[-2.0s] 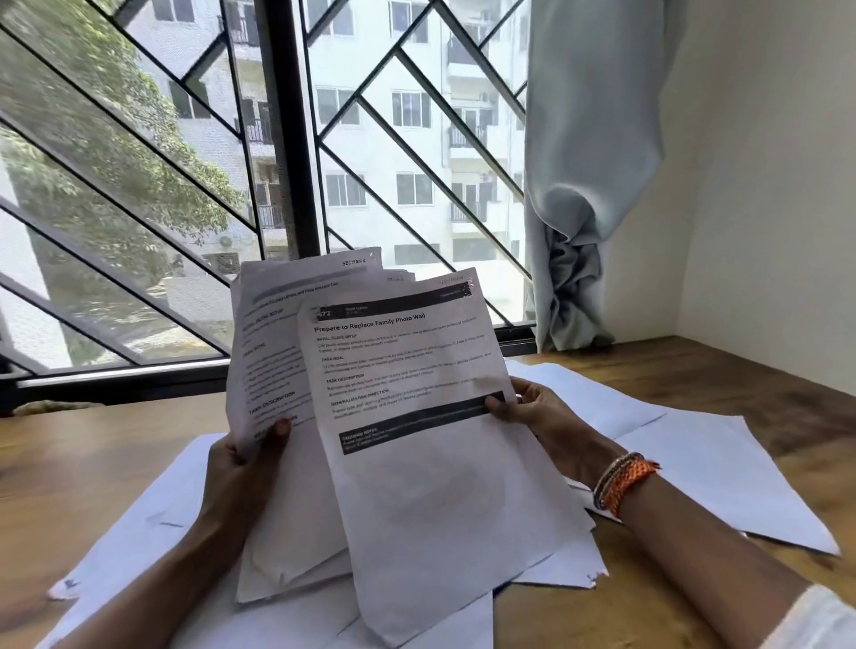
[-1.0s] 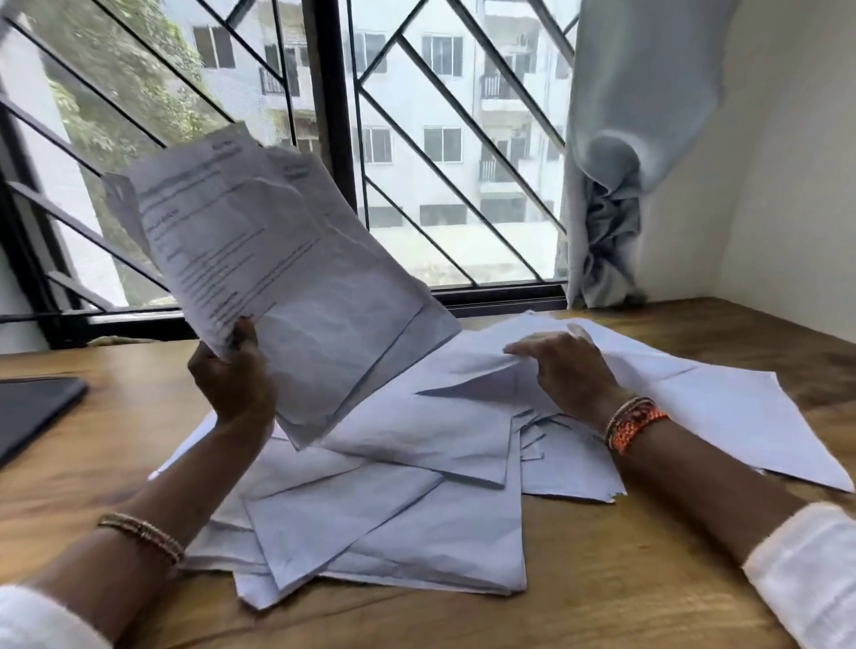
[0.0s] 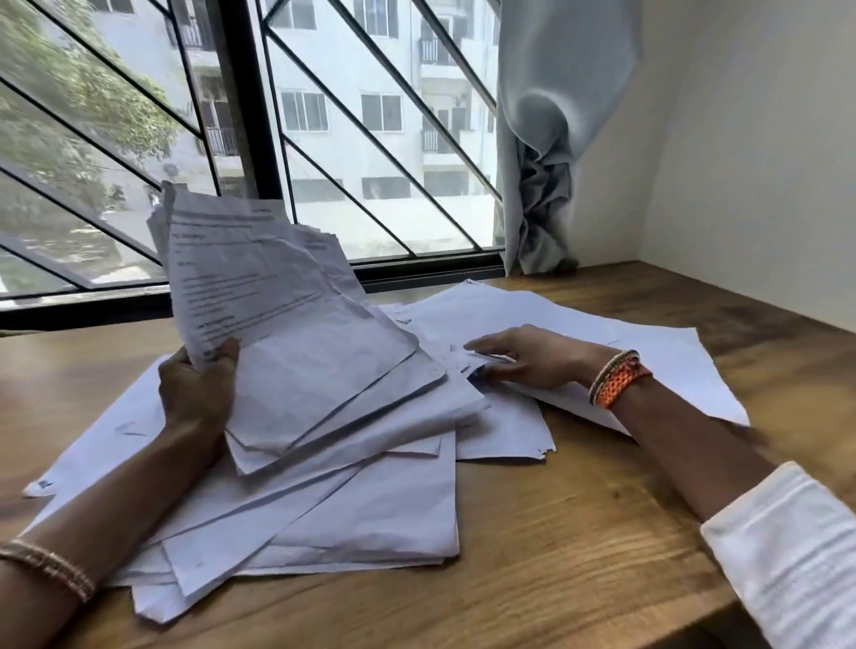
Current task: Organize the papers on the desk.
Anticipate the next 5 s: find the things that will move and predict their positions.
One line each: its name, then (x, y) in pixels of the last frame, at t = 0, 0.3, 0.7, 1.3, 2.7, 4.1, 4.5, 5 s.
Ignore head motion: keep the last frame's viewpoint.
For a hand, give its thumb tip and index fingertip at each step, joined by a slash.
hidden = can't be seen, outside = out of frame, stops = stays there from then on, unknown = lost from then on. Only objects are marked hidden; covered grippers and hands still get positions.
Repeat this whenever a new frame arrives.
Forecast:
stack of printed papers: (294, 328) (294, 325) (298, 330) (254, 327) (278, 296) (285, 294) (277, 339) (272, 332)
printed white sheet: (595, 364) (580, 357) (502, 255) (412, 245) (471, 161) hidden hidden hidden
printed white sheet: hidden hidden hidden hidden hidden (559, 374) (434, 314) (436, 407)
left hand: (234, 336)/(226, 341) (231, 336)/(226, 342) (230, 334)/(233, 351) (212, 331)/(218, 341) (212, 320)/(217, 327) (220, 301)/(208, 293) (243, 339)/(239, 345) (259, 342)/(261, 351)
right hand: (477, 369)/(465, 342) (559, 291)/(531, 299) (525, 157)/(502, 167) (453, 143)/(439, 136) (518, 178)/(490, 148) (538, 343)/(523, 331) (458, 242)/(447, 231) (437, 336)/(451, 270)

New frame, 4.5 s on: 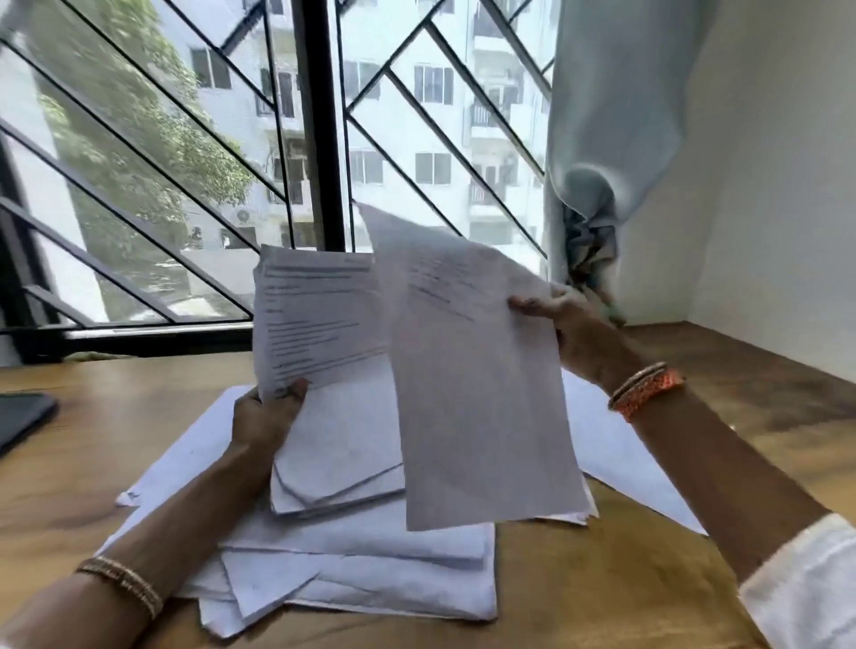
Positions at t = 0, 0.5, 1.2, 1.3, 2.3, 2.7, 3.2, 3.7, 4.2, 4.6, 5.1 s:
stack of printed papers: (334, 381) (332, 375) (336, 359) (354, 367) (351, 369) (373, 389) (377, 387) (340, 353) (346, 350) (340, 374) (375, 374)
printed white sheet: (479, 368) (476, 459) (483, 452) (511, 404) (487, 422) (521, 424) hidden hidden hidden hidden hidden
printed white sheet: hidden hidden hidden hidden (605, 435) (612, 433) (478, 308) (465, 408) (477, 454) (503, 425) (527, 338)
left hand: (306, 380)/(302, 384) (320, 383)/(321, 391) (312, 374)/(317, 382) (309, 372)/(314, 383) (289, 373)/(287, 379) (314, 381)/(310, 385) (319, 381)/(324, 394) (321, 394)/(321, 411) (329, 412)/(347, 395) (323, 384)/(330, 394) (313, 360)/(311, 370)
right hand: (506, 304)/(496, 294) (481, 389)/(497, 327) (491, 386)/(482, 357) (529, 331)/(525, 336) (483, 461)/(459, 402) (584, 388)/(616, 373) (506, 374)/(484, 354) (482, 370)/(481, 341) (503, 386)/(508, 388) (556, 366)/(547, 364) (574, 346)/(568, 336)

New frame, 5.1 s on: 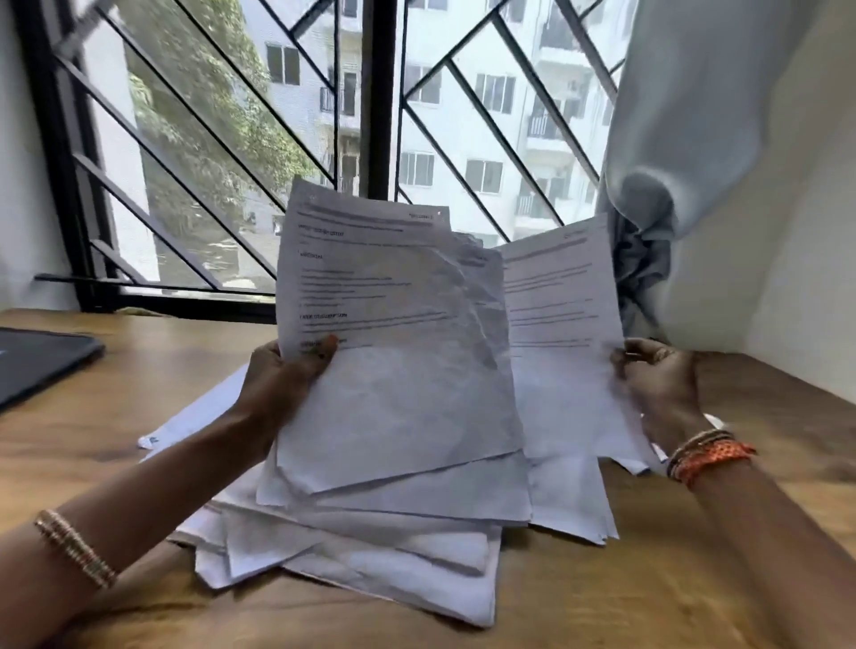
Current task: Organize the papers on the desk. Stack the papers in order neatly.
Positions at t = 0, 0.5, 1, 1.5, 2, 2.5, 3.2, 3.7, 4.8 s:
stack of printed papers: (399, 355) (410, 377) (424, 265) (422, 315) (401, 364) (441, 346) (445, 303) (439, 283) outside
left hand: (338, 333)/(335, 342) (343, 357)/(339, 344) (376, 234)/(371, 222) (354, 308)/(365, 339) (326, 321)/(341, 317) (372, 334)/(394, 332) (387, 352)/(396, 354) (407, 329)/(416, 338) (715, 403)/(691, 379)
right hand: (612, 357)/(607, 345) (509, 341)/(484, 354) (491, 258)/(486, 240) (454, 367)/(450, 362) (462, 389)/(450, 371) (502, 346)/(499, 325) (472, 388)/(469, 378) (512, 324)/(516, 303) (848, 407)/outside

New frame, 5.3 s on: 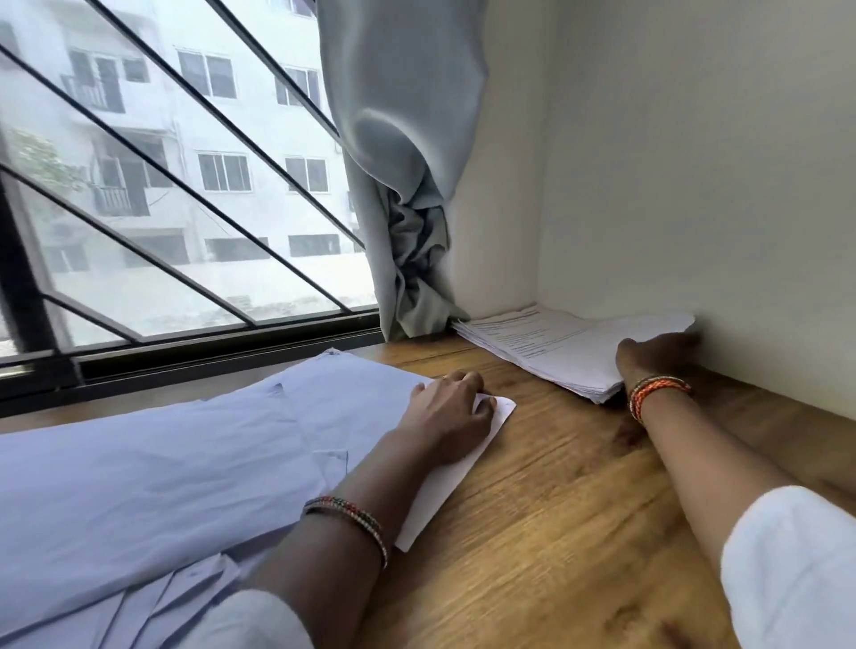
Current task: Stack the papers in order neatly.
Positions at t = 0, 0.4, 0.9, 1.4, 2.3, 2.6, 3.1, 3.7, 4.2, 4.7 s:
printed white sheet: hidden hidden (148, 491) (99, 495) outside outside (200, 291) (437, 439) stops
left hand: (491, 393)/(482, 392) (489, 389)/(484, 379) (296, 411)/(322, 323) outside outside outside outside outside outside outside
right hand: (637, 342)/(703, 333) (603, 341)/(637, 319) (357, 344)/(365, 311) outside/(23, 568) outside (26, 433)/(8, 394) (285, 376)/(205, 279) outside outside outside

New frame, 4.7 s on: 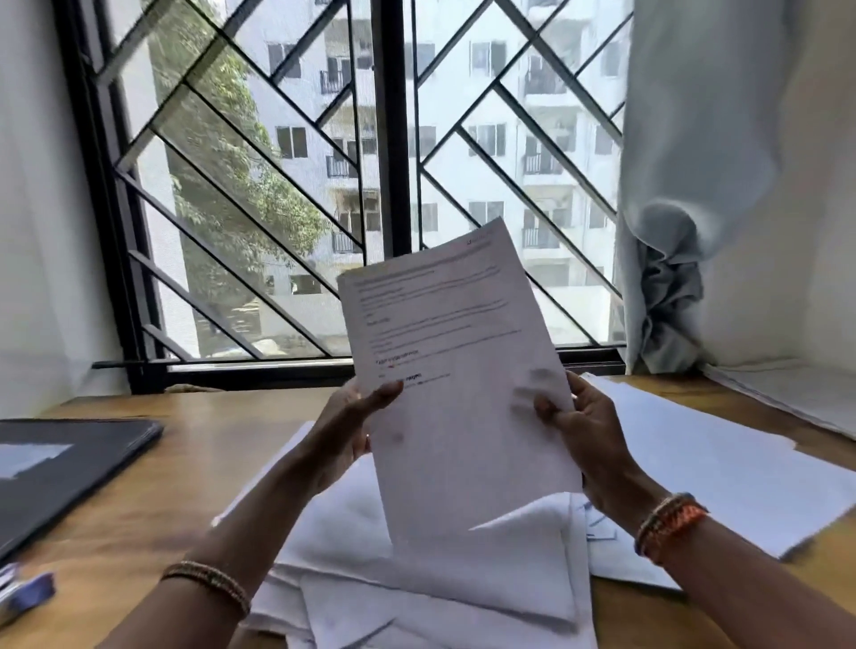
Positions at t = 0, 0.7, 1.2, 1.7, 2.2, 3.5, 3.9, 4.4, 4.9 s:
printed white sheet: (457, 381) (489, 367) (480, 378) (485, 372) (485, 375) (655, 415) (685, 447) stops
printed sheet with black bands: hidden hidden hidden hidden hidden (428, 536) (428, 536) (412, 558) (433, 364)
left hand: (407, 389)/(411, 369) (430, 357)/(435, 360) (442, 376)/(439, 382) (440, 381)/(444, 373) (437, 383)/(443, 380) (419, 421)/(437, 402) (342, 416)/(355, 414) (333, 413)/(343, 415) (264, 360)/(295, 378)
right hand: (530, 403)/(527, 374) (532, 365)/(531, 367) (523, 380)/(522, 381) (537, 379)/(533, 375) (537, 379)/(531, 376) (662, 436)/(656, 436) (403, 527)/(439, 465) (327, 595)/(387, 543) (463, 377)/(438, 369)

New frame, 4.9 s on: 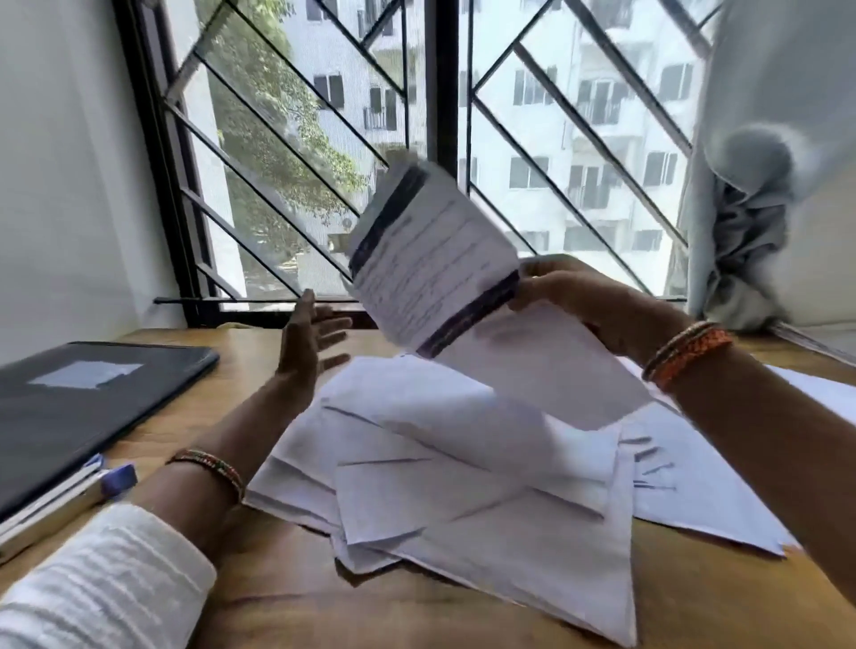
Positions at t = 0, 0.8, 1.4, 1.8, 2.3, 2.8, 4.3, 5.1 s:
printed sheet with black bands: (481, 301) (505, 297) (652, 286) (665, 369) (644, 367) stops
printed white sheet: (468, 428) (468, 428) (468, 428) (468, 428) (462, 347) (449, 282) (464, 339) (446, 341)
left hand: (313, 291)/(342, 310) (433, 334)/(437, 326) (408, 368)/(413, 346) (381, 378)/(396, 366) (351, 351)/(351, 341) (365, 336)/(351, 343) (414, 337)/(419, 339) (398, 325)/(398, 334)
right hand: (516, 309)/(491, 300) (570, 328)/(564, 296) (736, 267)/(716, 245) (618, 399)/(634, 380) (441, 393)/(447, 388) (441, 354)/(454, 369) (511, 352)/(511, 338) (531, 331)/(526, 341)

